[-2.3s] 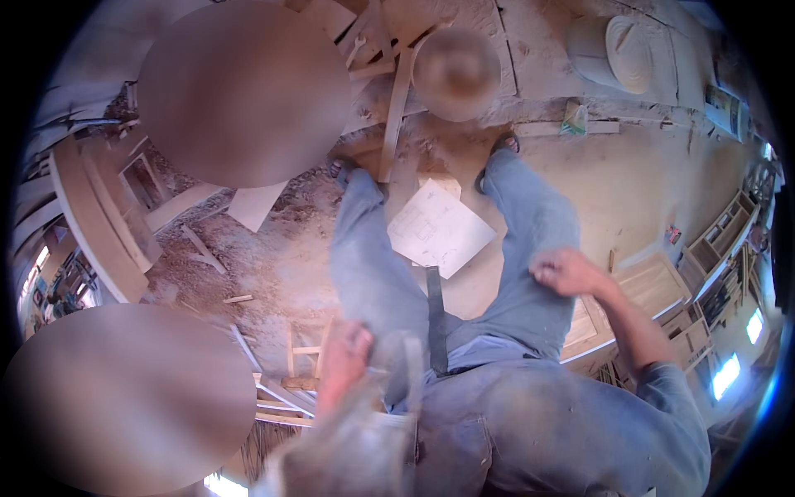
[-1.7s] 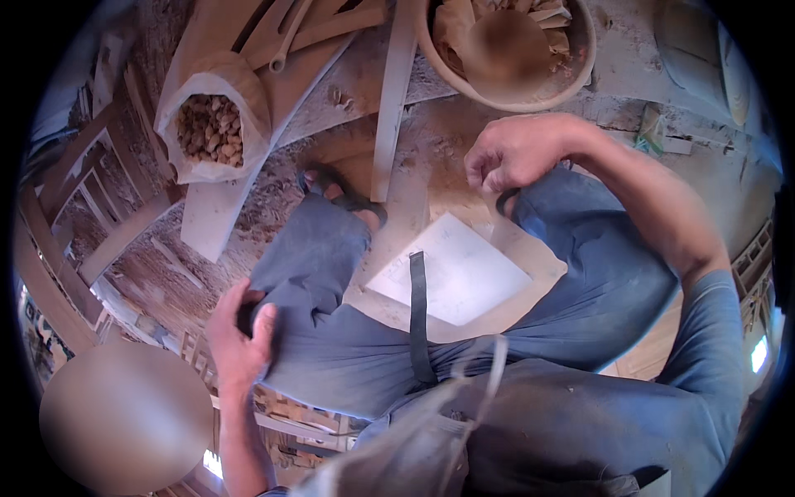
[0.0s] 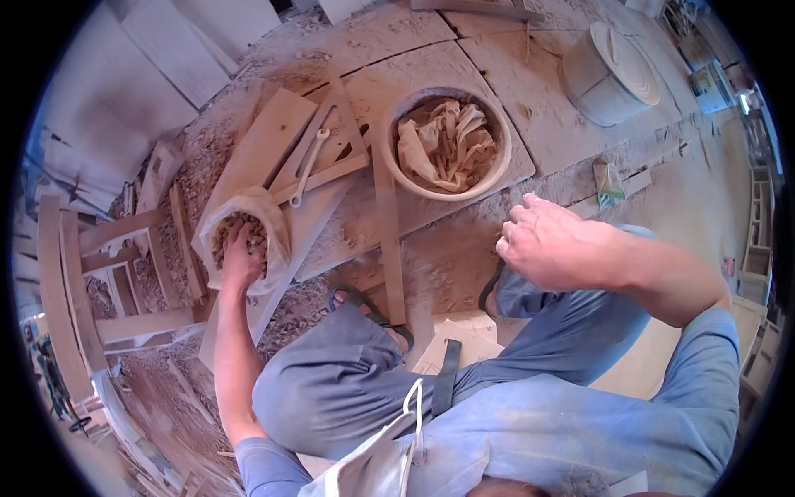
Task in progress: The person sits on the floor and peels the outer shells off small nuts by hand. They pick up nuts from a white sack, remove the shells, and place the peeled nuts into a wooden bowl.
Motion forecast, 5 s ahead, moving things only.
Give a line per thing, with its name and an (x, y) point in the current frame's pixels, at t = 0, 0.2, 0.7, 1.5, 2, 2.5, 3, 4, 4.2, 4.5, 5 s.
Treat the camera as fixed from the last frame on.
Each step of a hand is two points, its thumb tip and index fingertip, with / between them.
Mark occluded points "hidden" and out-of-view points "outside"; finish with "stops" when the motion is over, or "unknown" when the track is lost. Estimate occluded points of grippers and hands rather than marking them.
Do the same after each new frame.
handful of peanuts in shells: hidden hidden hidden (374, 250) (469, 256) (488, 253) (472, 261) (480, 260) (468, 247) (459, 274) (471, 285)
single peanut pod: hidden hidden hidden hidden (454, 261) (456, 232) (463, 255) (454, 226) (466, 217) (440, 242) hidden
left hand: (257, 249)/(246, 226) (274, 233)/(265, 210) (243, 222)/(236, 215) (348, 230)/(362, 222) (449, 276)/(454, 237) (455, 241)/(457, 231) (457, 266)/(456, 250) (442, 230)/(433, 215) (490, 245)/(483, 220) (429, 239)/(435, 223) (454, 250)/(466, 238)
right hand: (523, 269)/(521, 258) (540, 271)/(529, 262) (545, 246)/(530, 238) (415, 229)/(375, 242) (483, 216)/(460, 221) (488, 206)/(476, 234) (459, 222)/(447, 234) (469, 219)/(457, 234) (466, 214)/(456, 216) (453, 234)/(440, 244) (457, 247)/(442, 263)

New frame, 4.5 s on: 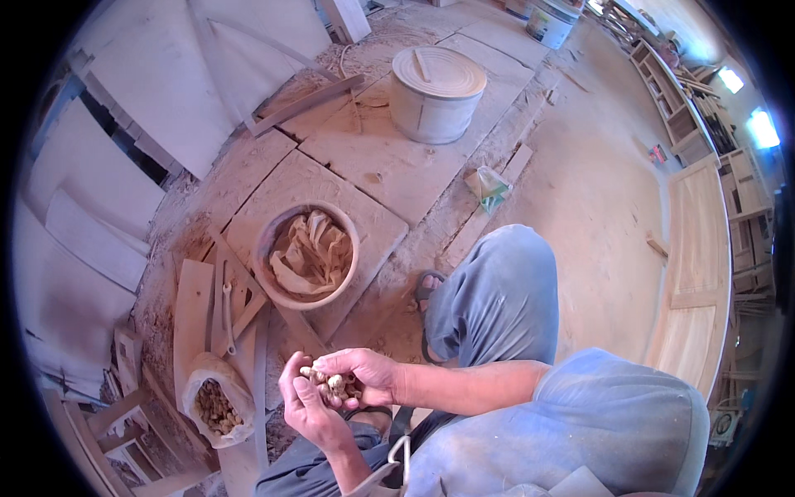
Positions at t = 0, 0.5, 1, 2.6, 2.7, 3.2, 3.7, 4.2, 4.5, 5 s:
handful of peanuts in shells: (340, 388) (352, 392) (352, 397) (363, 390) (364, 391) (362, 389) (362, 394) (365, 388) (365, 383) (362, 395)
single peanut pod: (311, 373) hidden hidden (329, 376) (329, 378) (327, 378) (328, 381) (330, 376) (330, 374) (333, 381)
left hand: (295, 378)/(302, 360) (313, 378)/(327, 361) (309, 375)/(319, 371) (324, 383)/(326, 371) (325, 383)/(326, 371) (324, 388)/(324, 369) (299, 385)/(313, 368) (319, 376)/(320, 367) (315, 373)/(318, 363) (319, 376)/(316, 371)
right hand: (319, 361)/(313, 374) (326, 370)/(324, 385) (329, 379)/(328, 390) (337, 374)/(345, 385) (337, 375)/(345, 385) (334, 374)/(340, 386) (337, 379)/(345, 384) (337, 367)/(345, 386) (337, 359)/(341, 382) (332, 367)/(348, 391)

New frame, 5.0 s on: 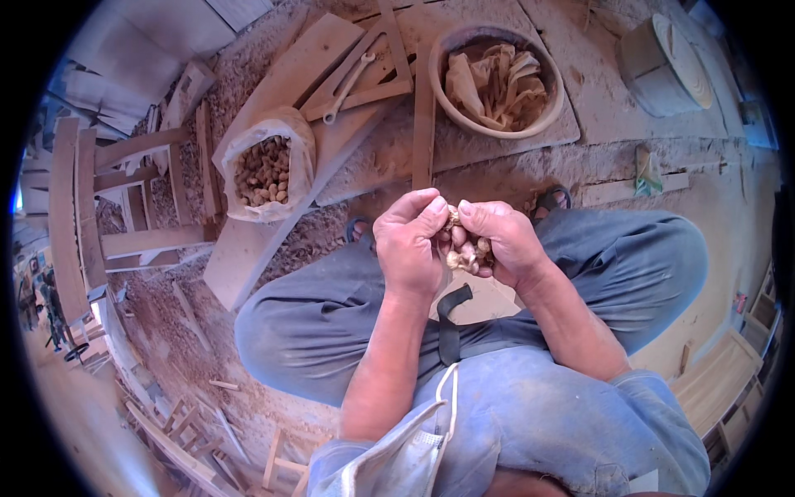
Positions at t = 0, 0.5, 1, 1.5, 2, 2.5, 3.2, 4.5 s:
handful of peanuts in shells: (473, 253) (493, 229) (511, 207) (504, 206) (492, 211) (581, 220) (570, 209) (511, 168)
single peanut pod: (452, 216) (450, 218) (489, 163) (483, 166) (468, 170) (571, 159) (552, 162) hidden
left hand: (440, 200)/(441, 192) (414, 196)/(435, 187) (491, 267)/(509, 243) (475, 437)/(548, 395) (513, 467)/(552, 454) (453, 205)/(453, 201) (445, 251)/(444, 248) (477, 78)/(512, 89)
right hand: (464, 201)/(459, 239) (457, 207)/(458, 233) (508, 157)/(495, 185) (499, 159)/(488, 188) (487, 162)/(476, 193) (597, 164)/(561, 193) (574, 172)/(551, 190) (522, 91)/(501, 143)

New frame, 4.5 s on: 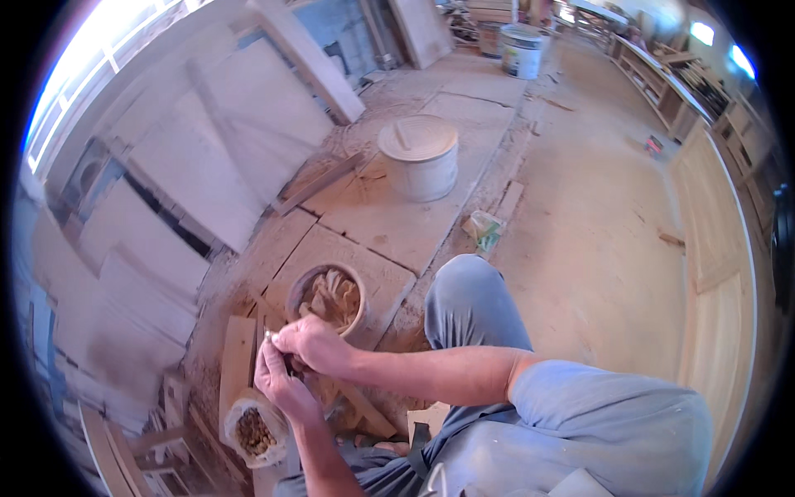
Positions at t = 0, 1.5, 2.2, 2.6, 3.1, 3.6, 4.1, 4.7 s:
handful of peanuts in shells: (298, 363) (292, 307) (302, 346) (280, 353) hidden hidden hidden (290, 341)
single peanut pod: (272, 337) (282, 330) (282, 360) hidden hidden hidden hidden hidden
left hand: (264, 345)/(281, 335) (270, 351)/(265, 338) (284, 359)/(280, 351) (288, 361)/(293, 351) (298, 359)/(300, 348) (258, 372)/(273, 352) (269, 370)/(271, 347) (289, 361)/(266, 343)
right hand: (278, 336)/(286, 358) (284, 325)/(285, 326) (295, 351)/(282, 351) (286, 388)/(273, 393) (290, 396)/(279, 410) (310, 378)/(303, 371) (307, 367)/(302, 359) (270, 348)/(280, 362)

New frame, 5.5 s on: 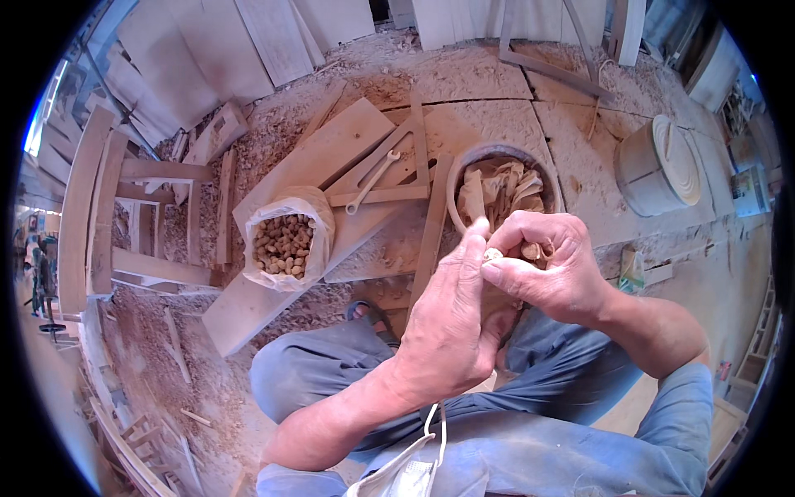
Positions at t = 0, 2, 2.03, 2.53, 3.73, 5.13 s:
handful of peanuts in shells: (534, 253) hidden hidden (505, 321) hidden (601, 370)
single peanut pod: (493, 256) (495, 285) (497, 284) hidden hidden (490, 350)
left hand: (502, 316)/(482, 228) (501, 315)/(498, 307) (500, 315)/(497, 307) (479, 284)/(496, 297) (468, 275)/(461, 240) (521, 359)/(496, 307)
right hand: (489, 263)/(489, 260) (507, 307)/(479, 315) (505, 304)/(477, 313) (482, 274)/(468, 307) (458, 266)/(456, 289) (571, 456)/(539, 451)

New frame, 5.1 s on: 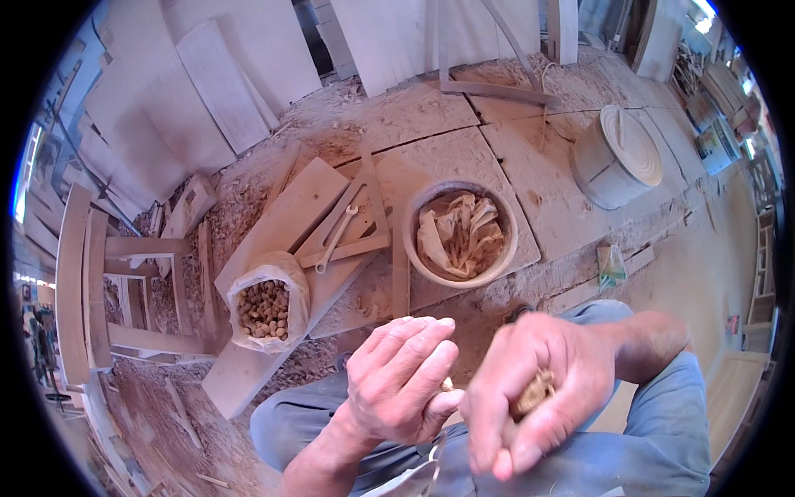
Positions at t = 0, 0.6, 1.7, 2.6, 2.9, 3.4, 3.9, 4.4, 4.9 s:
handful of peanuts in shells: (534, 393) (487, 317) (441, 338) (441, 332) (443, 338) (449, 357) (455, 351) (462, 337) (459, 336)
single peanut pod: hidden hidden (417, 325) (403, 304) (401, 312) (418, 331) (415, 328) (421, 310) hidden
left hand: (476, 388)/(446, 344) (442, 343)/(442, 323) (426, 337)/(400, 282) (410, 321)/(400, 276) (413, 323)/(412, 293) (435, 330)/(427, 316) (430, 338)/(435, 322) (410, 320)/(411, 297) (412, 319)/(416, 293)
right hand: (514, 473)/(483, 470) (454, 271)/(433, 301) (426, 270)/(386, 310) (412, 305)/(401, 311) (415, 313)/(409, 328) (425, 321)/(424, 362) (425, 318)/(424, 349) (422, 300)/(414, 310) (423, 285)/(424, 324)

